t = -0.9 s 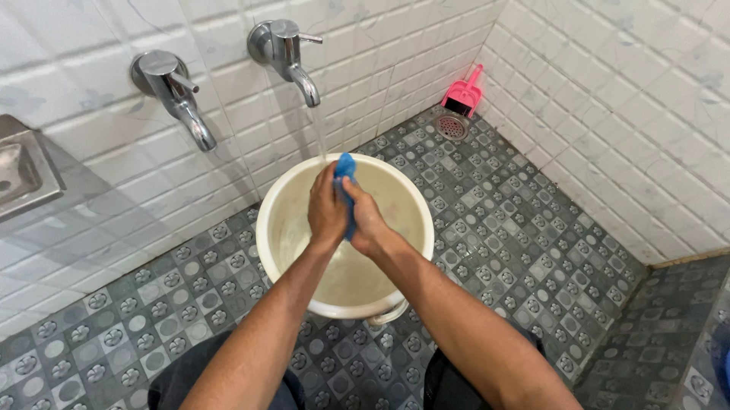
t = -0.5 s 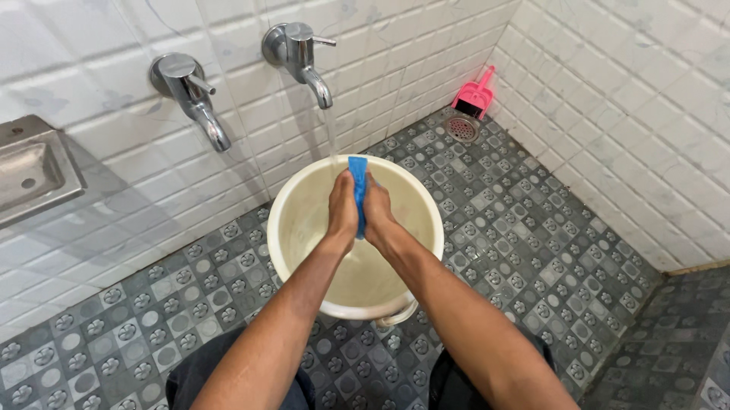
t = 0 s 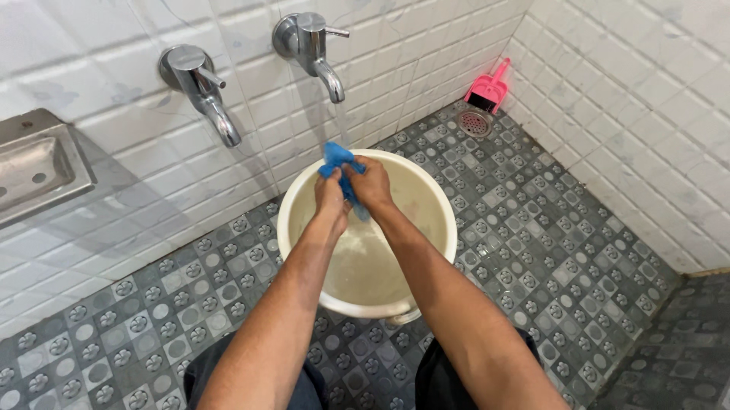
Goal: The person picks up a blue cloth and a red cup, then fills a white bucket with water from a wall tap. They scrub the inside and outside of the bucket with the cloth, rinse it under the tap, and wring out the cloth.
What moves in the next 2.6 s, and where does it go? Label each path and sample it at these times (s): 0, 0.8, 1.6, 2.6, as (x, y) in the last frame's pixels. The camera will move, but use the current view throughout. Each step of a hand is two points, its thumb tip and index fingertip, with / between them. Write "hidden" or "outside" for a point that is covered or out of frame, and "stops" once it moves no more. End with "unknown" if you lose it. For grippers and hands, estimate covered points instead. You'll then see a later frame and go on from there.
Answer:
blue cloth: (343, 173) (377, 153) (354, 174) (384, 279)
white plastic bucket: (367, 237) (367, 237) (367, 237) (413, 285)
left hand: (336, 166)/(339, 165) (379, 176)/(374, 145) (329, 78)/(351, 48) (366, 216)/(375, 192)
right hand: (345, 168)/(344, 162) (380, 143)/(361, 151) (364, 177)/(356, 155) (361, 306)/(337, 290)

